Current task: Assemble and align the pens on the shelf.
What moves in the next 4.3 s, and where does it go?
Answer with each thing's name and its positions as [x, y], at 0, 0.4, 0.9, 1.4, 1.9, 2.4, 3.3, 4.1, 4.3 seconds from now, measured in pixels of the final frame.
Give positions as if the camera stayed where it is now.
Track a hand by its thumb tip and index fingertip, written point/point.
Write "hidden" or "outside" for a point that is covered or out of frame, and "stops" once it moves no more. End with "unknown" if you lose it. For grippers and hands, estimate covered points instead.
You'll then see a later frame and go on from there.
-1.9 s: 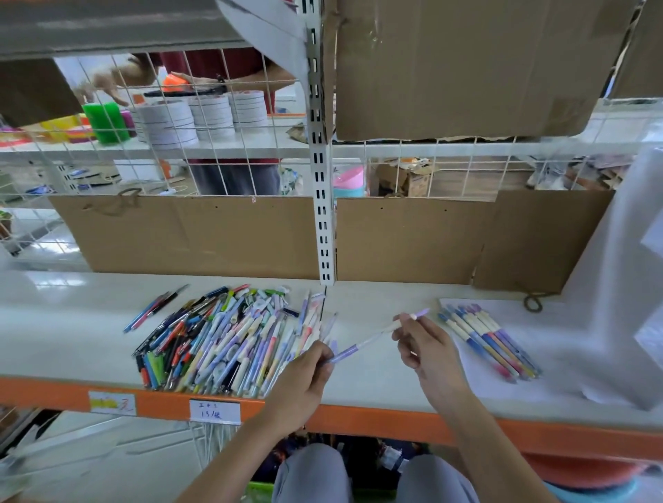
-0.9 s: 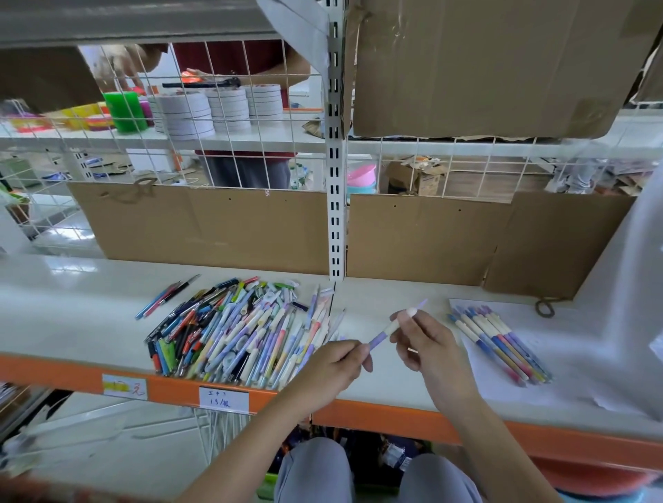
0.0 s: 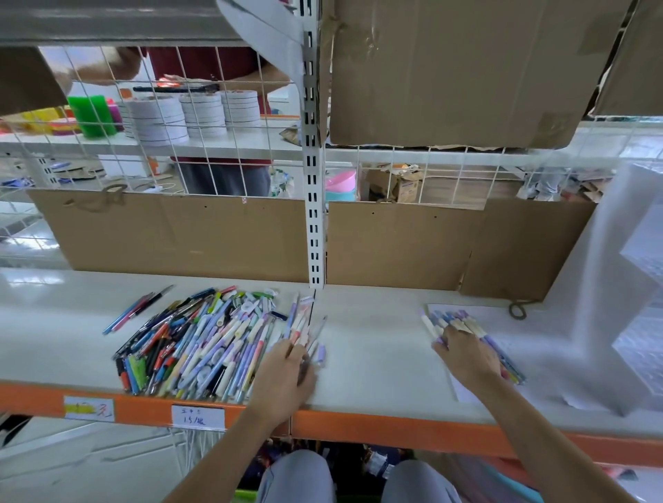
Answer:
purple and white pen: [439, 338] [444, 341] [451, 345] [457, 349] stops
purple and white pen: hidden hidden hidden hidden hidden hidden [315, 334] [339, 341] [353, 339]
left hand: [315, 360]/[308, 360] [313, 366]/[308, 363] [306, 361]/[300, 362] [260, 342]/[255, 342] [260, 320]/[249, 322] [320, 345]/[316, 354] [298, 342]/[300, 353] [324, 350]/[326, 365] [328, 345]/[329, 357]
right hand: [437, 336]/[446, 342] [450, 336]/[450, 336] [424, 335]/[419, 336] [344, 364]/[341, 363] [347, 366]/[341, 365] [341, 343]/[345, 361] [366, 348]/[360, 357] [368, 315]/[359, 325] [377, 316]/[380, 332]

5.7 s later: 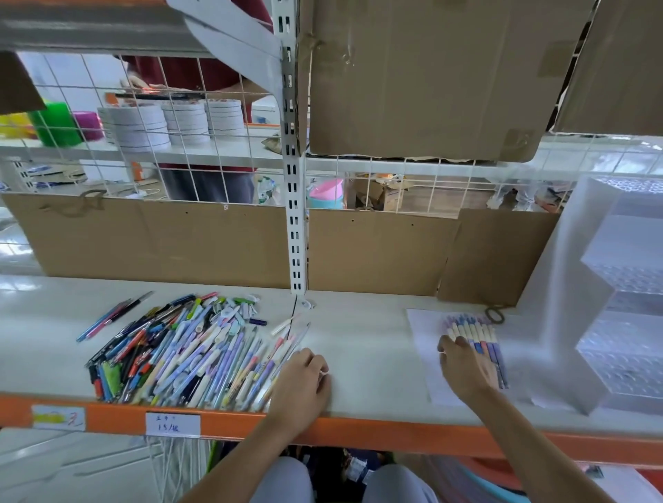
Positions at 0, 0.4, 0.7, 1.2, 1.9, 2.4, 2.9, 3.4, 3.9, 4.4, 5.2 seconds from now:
purple and white pen: [452, 334] [455, 356] stops
violet and white pen: hidden hidden hidden hidden hidden hidden hidden hidden [296, 354] [307, 326] [382, 348]
left hand: [327, 365]/[327, 360] [278, 374]/[278, 370] [207, 376]/[207, 370] [190, 371]/[187, 364] [196, 351]/[186, 354] [188, 351]/[177, 358] [218, 356]/[211, 364] [257, 354]/[258, 365] [284, 356]/[291, 369] [294, 333]/[299, 353] [320, 373]/[318, 372]
right hand: [446, 346]/[440, 342] [340, 360]/[334, 353] [283, 368]/[277, 358] [227, 330]/[232, 335] [232, 326]/[235, 331] [226, 331]/[237, 330] [262, 341]/[257, 336] [309, 327]/[305, 323] [313, 344]/[310, 342] [318, 307]/[315, 321] [378, 342]/[386, 354]

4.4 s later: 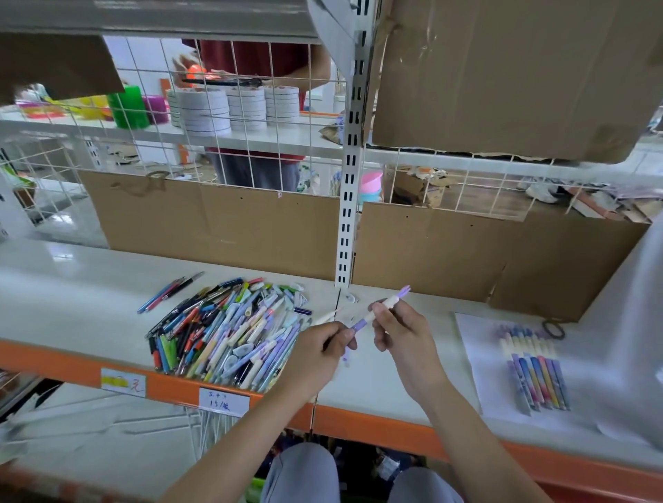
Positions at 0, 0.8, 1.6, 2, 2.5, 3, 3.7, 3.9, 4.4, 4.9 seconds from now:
violet and white pen: [364, 323] [434, 352] [483, 366] [506, 372] stops
left hand: [347, 328]/[353, 348] [366, 370]/[363, 368] [362, 374]/[356, 378] [285, 364]/[286, 359] [262, 345]/[255, 339] [260, 359]/[250, 353] [280, 346]/[272, 342] [282, 346]/[273, 343] [325, 370]/[315, 358] [307, 347]/[304, 347]
right hand: [375, 304]/[370, 317] [429, 345]/[436, 358] [478, 357]/[472, 348] [369, 350]/[365, 350] [288, 343]/[285, 341] [266, 343]/[265, 337] [330, 343]/[328, 340] [353, 346]/[349, 343] [362, 367]/[364, 365] [367, 350]/[366, 358]

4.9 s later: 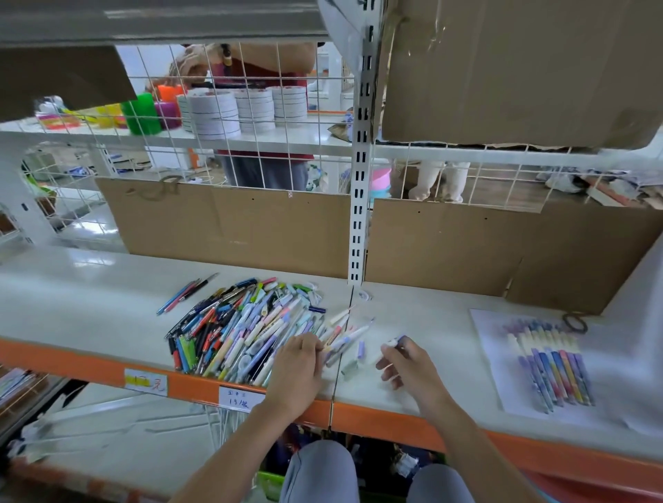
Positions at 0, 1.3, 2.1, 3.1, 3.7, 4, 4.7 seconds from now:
pale blue and white pen: [342, 343] [377, 329] [480, 338] [502, 362] stops
left hand: [322, 345]/[319, 346] [361, 336]/[364, 357] [396, 372]/[390, 375] [312, 358]/[305, 354] [323, 360]/[311, 355] [316, 360]/[309, 348] [330, 335]/[318, 326]
right hand: [382, 347]/[382, 355] [392, 309]/[382, 323] [476, 337]/[479, 340] [364, 361]/[356, 349] [361, 347]/[360, 345] [352, 333]/[345, 329] [377, 352]/[375, 349]

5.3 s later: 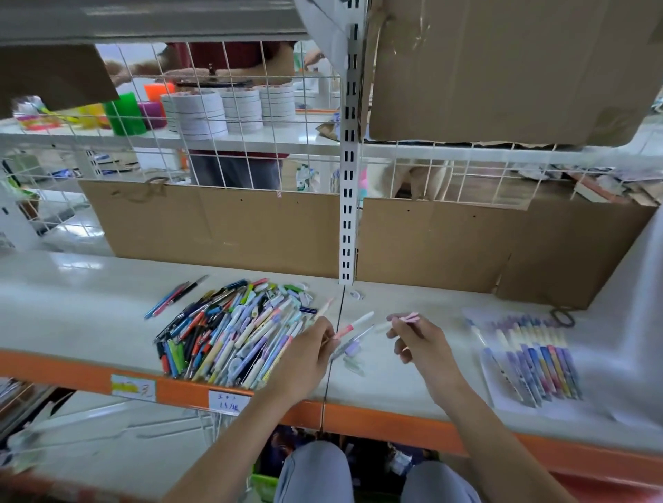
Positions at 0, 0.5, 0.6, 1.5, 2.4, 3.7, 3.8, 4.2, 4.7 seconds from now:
pink and white pen: [344, 331] [355, 334] [356, 333] [430, 343] hidden [505, 365] stops
lavender and blue pen barrel: hidden hidden hidden hidden hidden [305, 360] [305, 363] [306, 375] [306, 375]
left hand: [338, 336]/[331, 340] [342, 339]/[336, 341] [345, 336]/[346, 345] [379, 371]/[377, 356] [371, 370]/[365, 371] [312, 364]/[302, 362] [309, 367]/[301, 366] [271, 362]/[268, 358] [282, 356]/[267, 353]
right hand: [395, 319]/[387, 323] [396, 308]/[386, 314] [387, 315]/[377, 319] [421, 329]/[428, 344] [454, 344]/[450, 341] [351, 347]/[354, 344] [352, 346]/[362, 346] [325, 348]/[316, 342] [343, 345]/[334, 347]

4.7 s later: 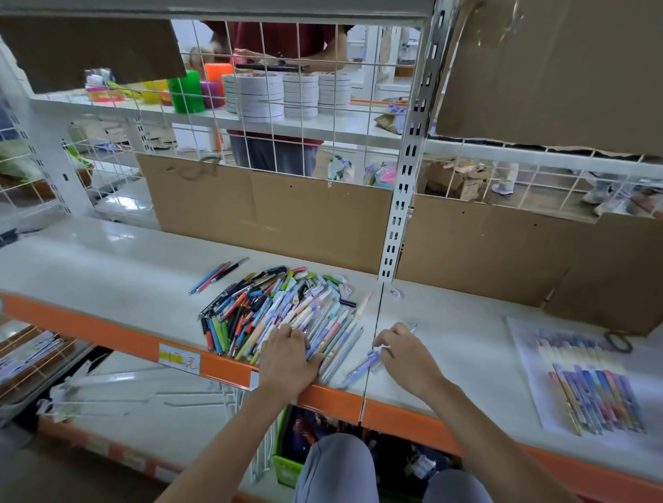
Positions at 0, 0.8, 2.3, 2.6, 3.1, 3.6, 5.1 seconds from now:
purple pen barrel: hidden hidden [349, 336] [357, 339] [374, 343] [339, 332] hidden
white pen cap with blue clip: hidden hidden [408, 314] [397, 318] [409, 324] [464, 305] hidden
left hand: [323, 346]/[307, 341] [320, 347]/[305, 345] [336, 341]/[337, 340] [347, 341]/[355, 352] [365, 347]/[367, 351] [333, 328]/[334, 353] [298, 336]/[289, 336]
right hand: [384, 342]/[374, 344] [357, 350]/[356, 348] [399, 314]/[391, 316] [384, 320]/[374, 325] [395, 324]/[391, 337] [450, 300]/[446, 306] [361, 337]/[366, 335]

